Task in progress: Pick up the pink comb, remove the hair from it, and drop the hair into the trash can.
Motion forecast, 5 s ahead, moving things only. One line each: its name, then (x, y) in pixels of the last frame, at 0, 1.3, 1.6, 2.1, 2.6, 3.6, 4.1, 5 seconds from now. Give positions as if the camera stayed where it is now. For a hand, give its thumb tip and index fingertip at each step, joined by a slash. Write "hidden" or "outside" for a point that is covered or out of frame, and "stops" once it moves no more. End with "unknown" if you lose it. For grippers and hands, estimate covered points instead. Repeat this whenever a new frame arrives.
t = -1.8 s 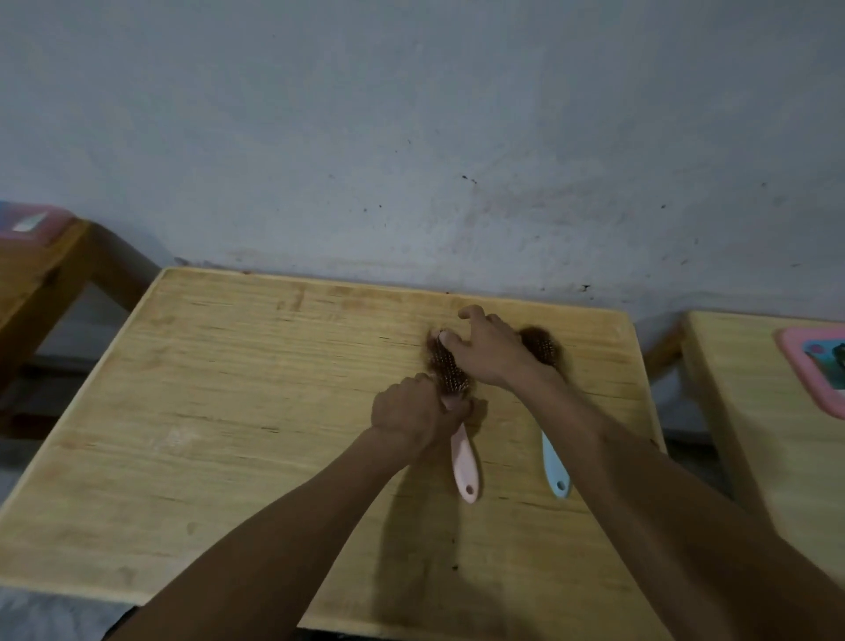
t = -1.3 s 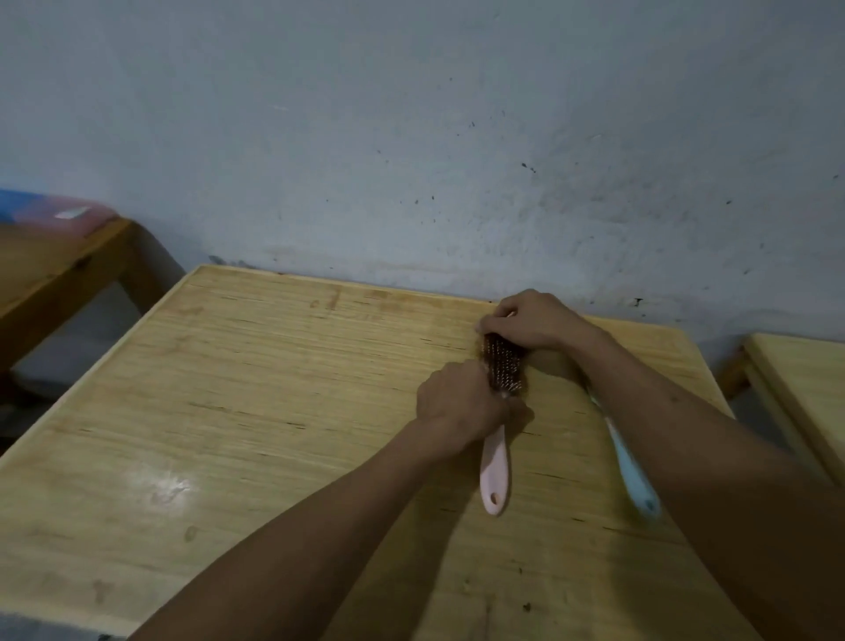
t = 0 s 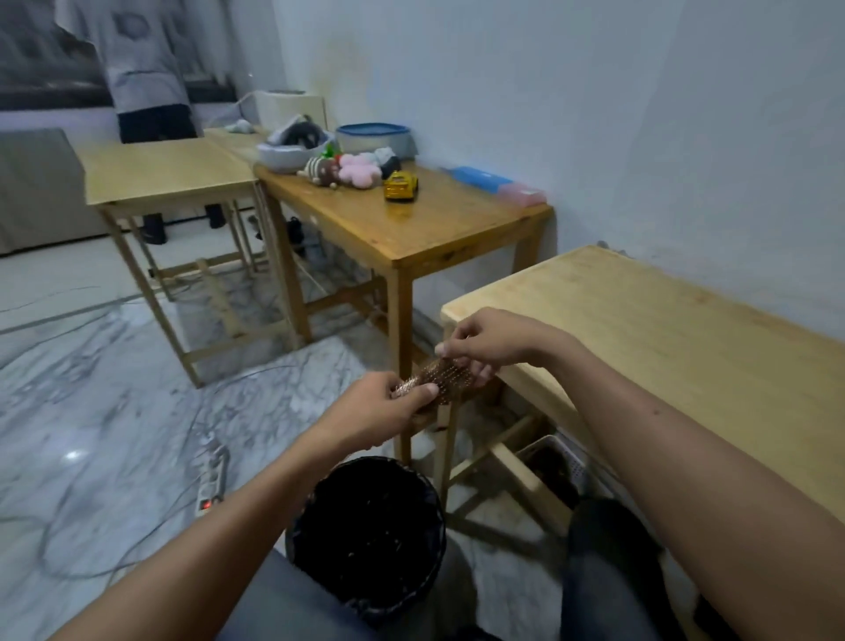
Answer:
pink comb: (412, 389) (316, 493) (322, 489) (332, 494) (325, 510) (313, 515) (310, 509) (316, 505)
clump of brown hair: (444, 377) (338, 470) (344, 464) (356, 468) (353, 482) (351, 489) (344, 487) (342, 485)
left hand: (434, 381)/(412, 407) (334, 484)/(308, 516) (338, 482)/(311, 509) (349, 492)/(321, 511) (336, 515)/(310, 537) (334, 514)/(299, 545) (333, 506)/(305, 533) (310, 520)/(305, 534)
right hand: (438, 346)/(449, 357) (370, 426)/(372, 437) (341, 439)/(350, 447) (383, 409)/(388, 423) (403, 408)/(401, 415) (373, 447)/(375, 449) (360, 477)/(349, 468) (360, 465)/(348, 448)

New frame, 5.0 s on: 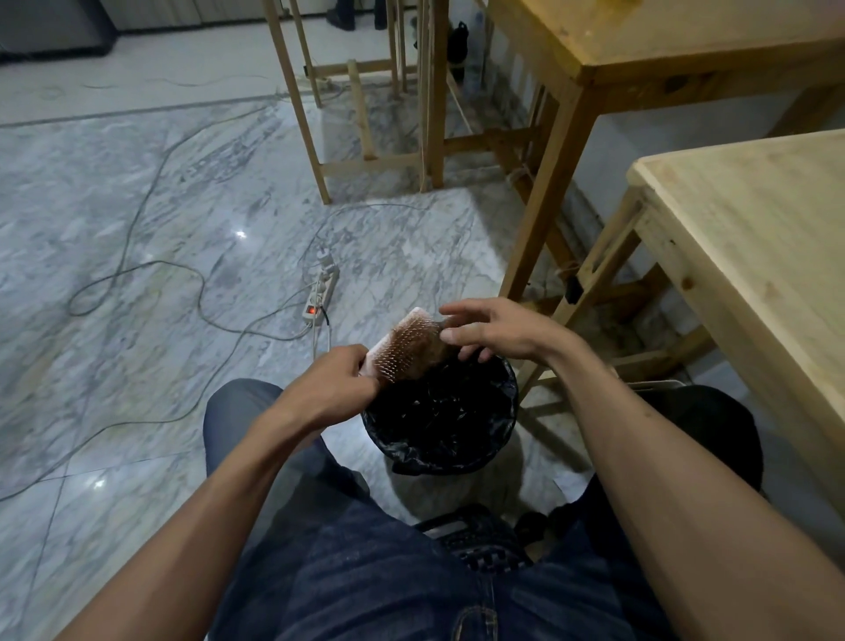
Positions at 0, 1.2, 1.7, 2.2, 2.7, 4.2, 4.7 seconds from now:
pink comb: (384, 359) (397, 368) (389, 365) (382, 370) (387, 358) (363, 363) (386, 349)
clump of brown hair: (417, 350) (442, 367) (437, 360) (432, 371) (425, 366) (408, 370) (430, 362)
left hand: (374, 372)/(366, 382) (385, 384)/(372, 394) (378, 377)/(365, 394) (365, 389)/(354, 395) (373, 376)/(362, 385) (349, 387)/(340, 395) (379, 382)/(379, 391)
right hand: (444, 336)/(438, 312) (461, 337)/(463, 340) (480, 339)/(464, 304) (474, 331)/(478, 331) (441, 355)/(434, 341) (491, 317)/(488, 321) (447, 339)/(448, 342)

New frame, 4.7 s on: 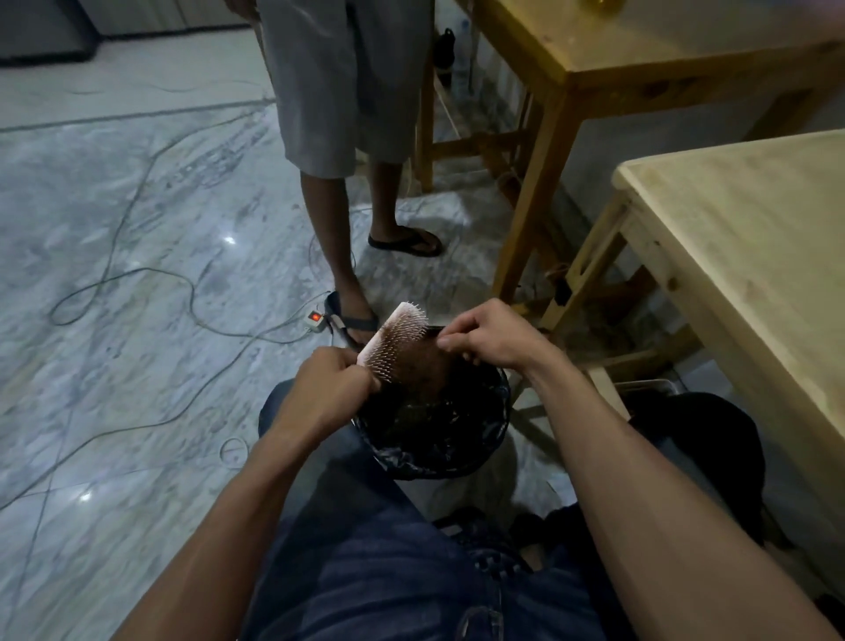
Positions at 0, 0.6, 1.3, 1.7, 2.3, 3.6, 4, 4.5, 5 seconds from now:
pink comb: (378, 354) (380, 348) (390, 349) (391, 348) (382, 347) (360, 332) (382, 335) (378, 334) (362, 328)
clump of brown hair: (422, 366) (430, 370) (446, 378) (451, 368) (430, 380) (417, 393) stops
left hand: (371, 387)/(371, 396) (373, 376)/(369, 384) (385, 381)/(383, 387) (382, 379)/(378, 385) (382, 360)/(375, 368) (365, 347)/(358, 360) (382, 353)/(375, 370) (381, 352)/(376, 368) (368, 346)/(363, 354)
right hand: (439, 343)/(440, 345) (430, 351)/(424, 337) (428, 350)/(423, 334) (458, 335)/(462, 338) (444, 335)/(442, 343) (447, 343)/(442, 317) (421, 326)/(421, 334) (439, 310)/(440, 305) (431, 325)/(439, 342)

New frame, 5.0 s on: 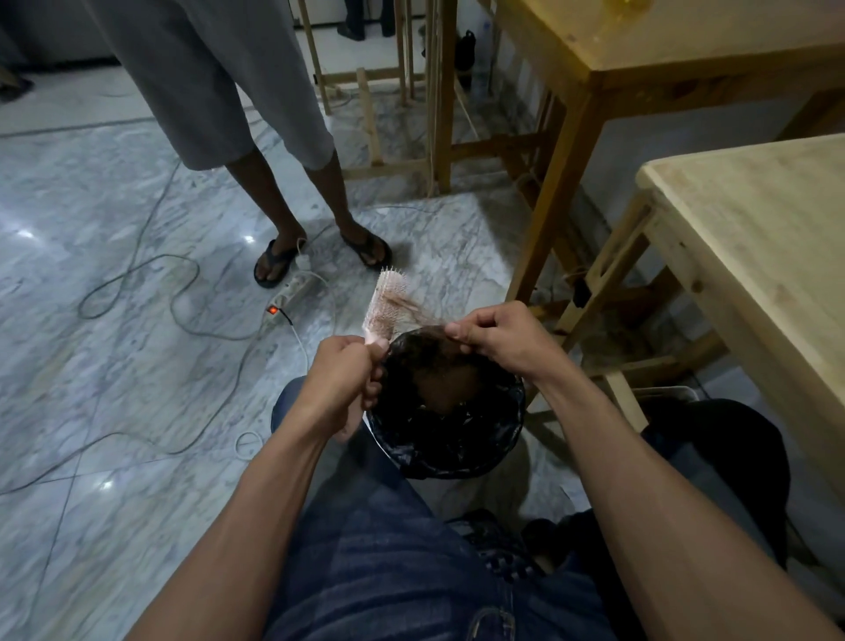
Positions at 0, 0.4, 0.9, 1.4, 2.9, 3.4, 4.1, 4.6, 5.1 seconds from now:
pink comb: (379, 325) (407, 331) (389, 322) (370, 315) (409, 328) (434, 318) (421, 324) (421, 321) (434, 316)
left hand: (384, 343)/(379, 351) (407, 350)/(406, 363) (390, 340)/(386, 354) (373, 331)/(375, 346) (400, 356)/(398, 345) (414, 349)/(427, 324) (395, 354)/(409, 333) (403, 350)/(415, 327) (412, 352)/(431, 319)
right hand: (447, 324)/(455, 341) (439, 303)/(439, 311) (459, 335)/(452, 321) (457, 339)/(467, 350) (454, 324)/(463, 341) (434, 311)/(431, 331) (467, 331)/(470, 353) (482, 346)/(476, 345) (437, 312)/(448, 336)

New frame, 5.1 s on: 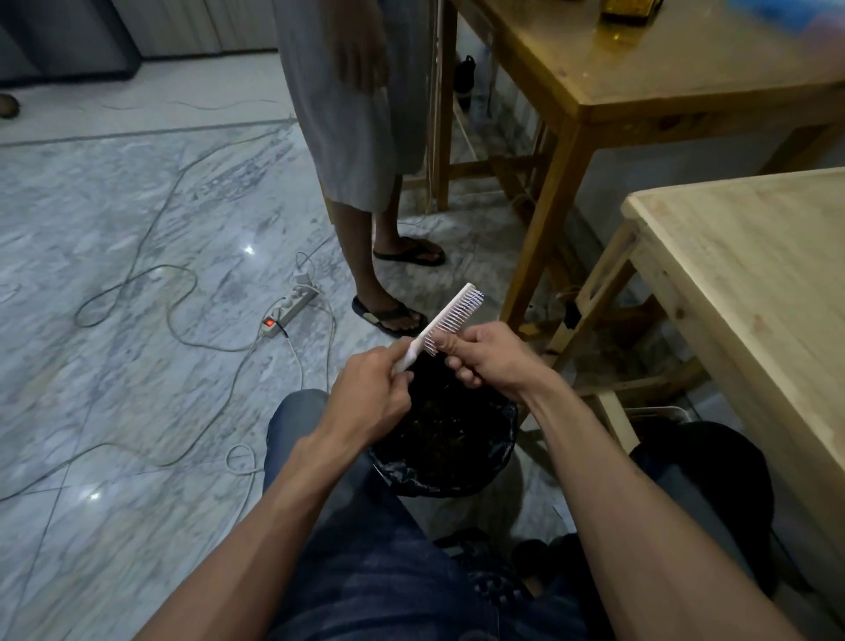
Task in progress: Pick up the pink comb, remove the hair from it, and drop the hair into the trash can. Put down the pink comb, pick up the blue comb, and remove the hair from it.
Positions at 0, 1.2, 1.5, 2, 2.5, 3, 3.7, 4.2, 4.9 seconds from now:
pink comb: (426, 336) (419, 343) (402, 333) (435, 293) (718, 151) outside outside outside outside
left hand: (404, 371)/(424, 338) (397, 367)/(400, 355) (385, 358)/(388, 355) (419, 335)/(425, 312) (680, 198)/(683, 165) outside outside outside unknown
right hand: (429, 332)/(440, 355) (452, 331)/(453, 341) (483, 335)/(472, 329) (477, 257)/(472, 260) (833, 90)/(801, 111) outside outside outside unknown

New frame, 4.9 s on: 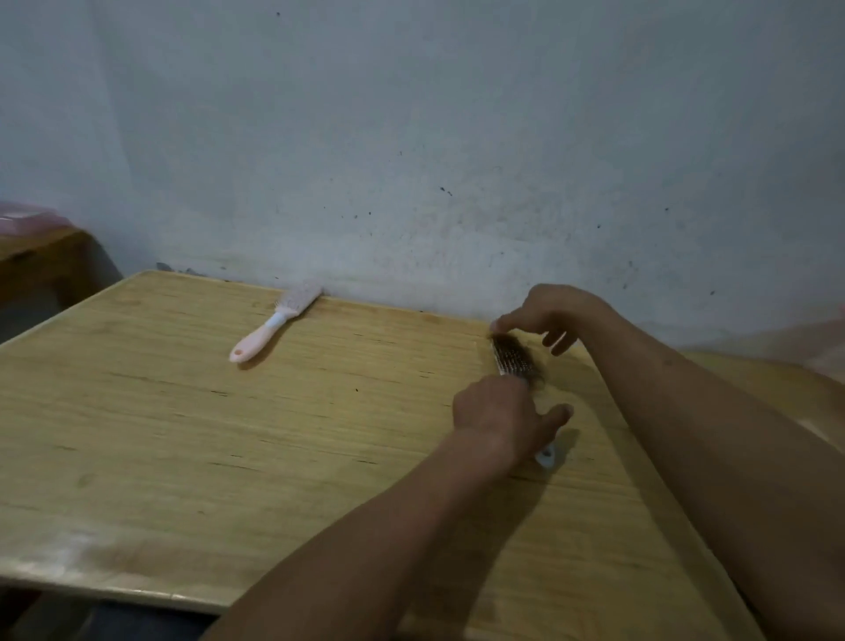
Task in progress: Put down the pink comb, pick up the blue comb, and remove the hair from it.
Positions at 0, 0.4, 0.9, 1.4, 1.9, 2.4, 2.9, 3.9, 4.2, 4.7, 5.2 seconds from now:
light blue comb: (523, 391) (502, 379) (324, 355) outside outside outside outside outside outside outside outside
clump of brown hair: (516, 357) (499, 340) (336, 316) outside outside outside outside outside outside outside outside
left hand: (570, 403)/(519, 408) (534, 402)/(508, 399) (326, 335)/(311, 373) outside outside outside outside outside outside outside outside
right hand: (489, 332)/(528, 321) (481, 348)/(501, 351) (290, 322)/(332, 329) outside outside outside outside outside outside outside outside

